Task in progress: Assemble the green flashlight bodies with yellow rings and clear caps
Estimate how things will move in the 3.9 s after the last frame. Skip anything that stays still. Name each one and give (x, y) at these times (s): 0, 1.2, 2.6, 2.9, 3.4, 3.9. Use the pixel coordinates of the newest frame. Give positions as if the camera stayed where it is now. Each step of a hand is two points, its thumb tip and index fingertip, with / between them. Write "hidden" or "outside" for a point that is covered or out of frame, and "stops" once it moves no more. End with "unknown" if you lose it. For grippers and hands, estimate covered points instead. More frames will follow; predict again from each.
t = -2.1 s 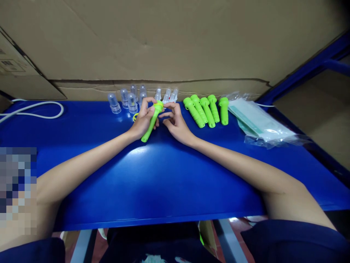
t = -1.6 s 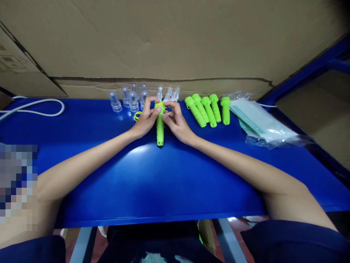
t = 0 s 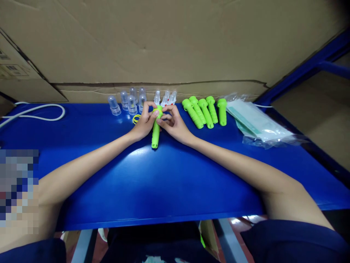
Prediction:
green flashlight body: (156, 129) (158, 123) (161, 123) (162, 123) (166, 122) (169, 119)
right hand: (155, 122)/(164, 112) (153, 126)/(162, 112) (155, 123)/(162, 109) (156, 121)/(161, 109) (158, 117)/(161, 109) (160, 113)/(166, 103)

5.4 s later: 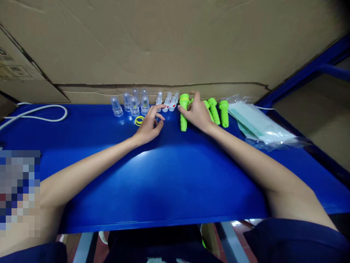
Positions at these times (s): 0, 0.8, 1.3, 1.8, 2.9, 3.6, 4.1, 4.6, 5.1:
green flashlight body: (197, 115) (197, 115) (199, 114) (198, 115) (169, 119) stops
yellow ring: hidden (152, 119) (153, 118) (158, 112) (152, 110) (153, 110) (154, 110) stops
left hand: (161, 121)/(167, 108) (152, 120)/(153, 114) (152, 119)/(155, 116) (156, 115)/(158, 111) (153, 109)/(151, 104) (153, 109)/(154, 103) (154, 108)/(154, 101) (154, 109)/(153, 98) (157, 111)/(154, 96)
right hand: (177, 107)/(188, 93) (191, 106)/(193, 100) (190, 107)/(195, 102) (190, 110)/(193, 101) (165, 120)/(163, 111) (164, 120)/(162, 111) (166, 122)/(161, 111) (167, 122)/(162, 111) (164, 123)/(161, 113)

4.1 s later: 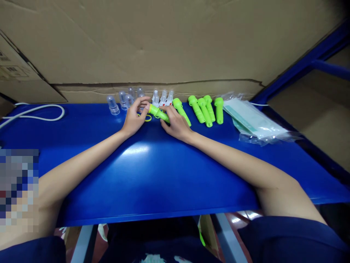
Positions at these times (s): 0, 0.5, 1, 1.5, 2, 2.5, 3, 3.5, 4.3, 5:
yellow ring: (150, 108) (151, 107) (152, 107) (152, 110) (153, 111) (156, 105) stops
left hand: (149, 106)/(150, 99) (149, 107)/(149, 97) (152, 109)/(150, 94) (153, 110)/(153, 99) (155, 111)/(155, 100) (156, 111)/(155, 106) (156, 111)/(152, 109) (156, 110)/(150, 113) (154, 107)/(150, 111) (155, 114)/(154, 112)
right hand: (162, 120)/(157, 109) (163, 120)/(158, 109) (160, 121)/(157, 111) (162, 122)/(156, 108) (161, 121)/(151, 108) (159, 116)/(156, 101) (159, 118)/(154, 103) (159, 118)/(154, 105) (159, 117)/(154, 103) (160, 117)/(154, 100)

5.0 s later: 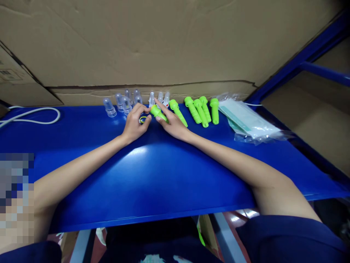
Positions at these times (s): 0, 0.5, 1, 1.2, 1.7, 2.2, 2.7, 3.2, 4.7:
green flashlight body: (161, 115) (163, 114) (164, 115) (164, 116) (164, 118) (164, 123) stops
yellow ring: (153, 108) (155, 106) (156, 106) (156, 103) (157, 101) (158, 106) (159, 108) stops
left hand: (152, 116)/(151, 114) (150, 118)/(154, 111) (150, 119)/(155, 110) (154, 125)/(164, 113) (155, 121)/(154, 96) (157, 123)/(159, 101) (156, 122)/(159, 104) (156, 126)/(164, 115) (154, 126)/(161, 106)
right hand: (157, 118)/(150, 102) (158, 116)/(153, 102) (156, 116)/(156, 103) (155, 112)/(158, 102) (155, 111)/(159, 99) (154, 114)/(155, 102) (154, 115)/(158, 109) (157, 112)/(163, 111) (156, 114)/(164, 113)

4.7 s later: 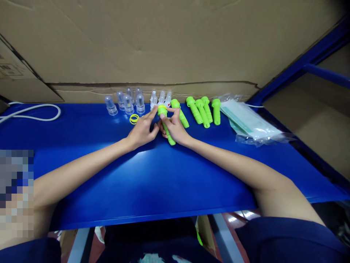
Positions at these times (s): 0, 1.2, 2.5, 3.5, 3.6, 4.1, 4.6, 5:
left hand: (155, 125)/(162, 105) (155, 123)/(160, 108) (155, 125)/(160, 109) (157, 125)/(163, 111) (157, 124)/(162, 111) (157, 124)/(163, 116) (155, 124)/(162, 116) (153, 119)/(158, 113)
right hand: (158, 113)/(165, 113) (158, 114)/(165, 111) (157, 114)/(161, 109) (157, 113)/(166, 111) (157, 114)/(165, 111) (158, 112)/(163, 115) (157, 112)/(158, 113) (158, 112)/(161, 115)

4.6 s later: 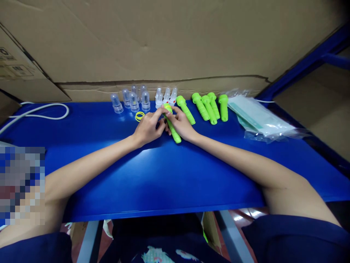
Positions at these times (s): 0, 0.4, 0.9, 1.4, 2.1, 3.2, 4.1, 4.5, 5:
left hand: (160, 121)/(167, 113) (158, 116)/(163, 110) (158, 116)/(162, 108) (158, 117)/(163, 109) (160, 119)/(163, 111) (157, 117)/(160, 114) (157, 117)/(160, 110) (156, 117)/(162, 110) (158, 118)/(162, 112)
right hand: (163, 109)/(163, 109) (164, 108)/(166, 112) (162, 111)/(169, 106) (162, 111)/(170, 107) (161, 113)/(169, 109) (160, 115)/(166, 110) (164, 110)/(171, 109) stops

